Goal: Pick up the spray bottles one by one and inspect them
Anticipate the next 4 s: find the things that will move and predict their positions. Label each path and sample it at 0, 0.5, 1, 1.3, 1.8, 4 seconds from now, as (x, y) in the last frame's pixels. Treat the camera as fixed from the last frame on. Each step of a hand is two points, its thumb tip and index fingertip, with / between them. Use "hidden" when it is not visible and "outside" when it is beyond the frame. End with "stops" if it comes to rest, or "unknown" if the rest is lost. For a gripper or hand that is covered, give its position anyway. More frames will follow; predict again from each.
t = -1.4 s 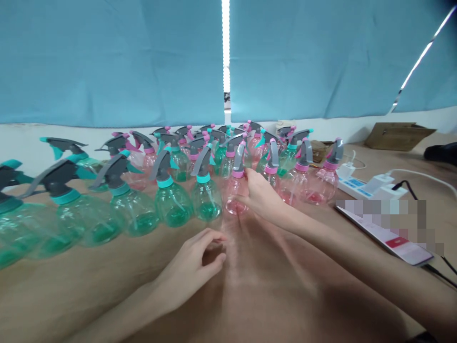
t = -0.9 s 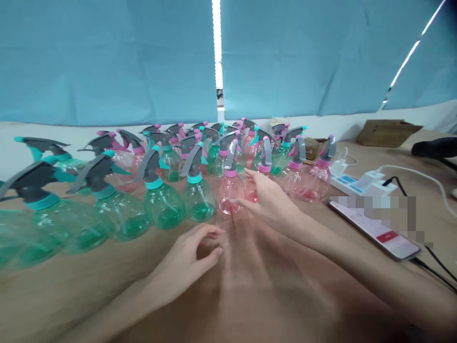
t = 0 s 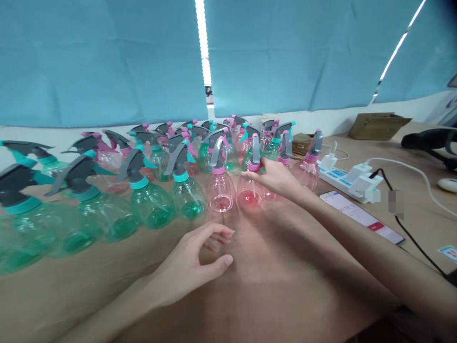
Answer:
pink spray bottle with grey trigger: (252, 177) (216, 253) outside outside hidden outside
left hand: (227, 257)/(232, 240) (202, 263)/(199, 225) (116, 291)/(141, 237) (94, 310)/(134, 243) (91, 325)/(136, 260) (103, 321)/(135, 259)
right hand: (244, 173)/(254, 173) (210, 251)/(223, 234) outside/(114, 312) outside/(105, 312) outside/(163, 283) (203, 264)/(196, 252)

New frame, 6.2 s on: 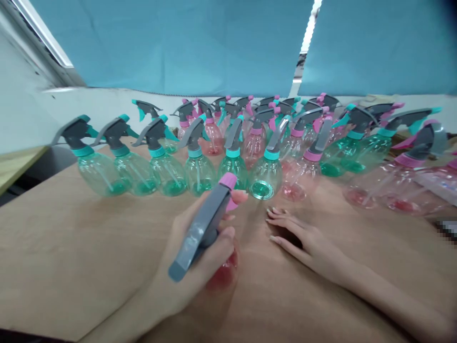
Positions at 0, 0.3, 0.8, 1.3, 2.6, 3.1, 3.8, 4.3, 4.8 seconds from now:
pink spray bottle with grey trigger: (214, 240) (216, 241) (217, 242) (216, 241) (219, 246) (217, 255) (217, 250) stops
left hand: (232, 228)/(239, 193) (237, 230)/(242, 192) (236, 233)/(243, 188) (235, 236)/(245, 190) (239, 243)/(255, 202) (233, 250)/(247, 238) (237, 245)/(255, 204) (238, 246)/(252, 199) unknown

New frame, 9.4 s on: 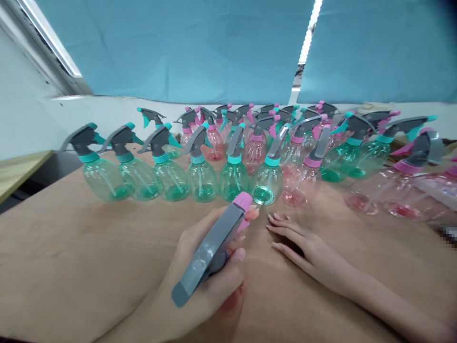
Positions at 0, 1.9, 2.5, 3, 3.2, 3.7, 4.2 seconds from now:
pink spray bottle with grey trigger: (219, 258) (384, 247) (350, 177) (345, 173) stops
left hand: (245, 257)/(260, 216) (433, 287)/(372, 197) (314, 245)/(309, 224) (313, 238)/(311, 223) (315, 234)/(312, 220) (318, 229)/(316, 219) (329, 236)/(324, 228)
right hand: (277, 245)/(265, 230) (354, 276)/(349, 220) (334, 189)/(347, 167) (332, 184)/(346, 159) (366, 185)/(368, 166) (388, 165)/(399, 152) (389, 172)/(396, 162)

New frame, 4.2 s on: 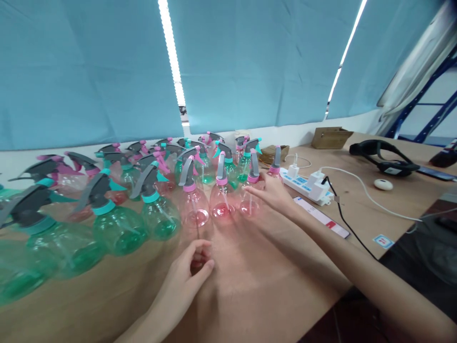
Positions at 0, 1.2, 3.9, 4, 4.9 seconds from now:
pink spray bottle with grey trigger: (251, 188) outside hidden hidden outside
left hand: (212, 259)/(213, 250) outside/(55, 301) unknown

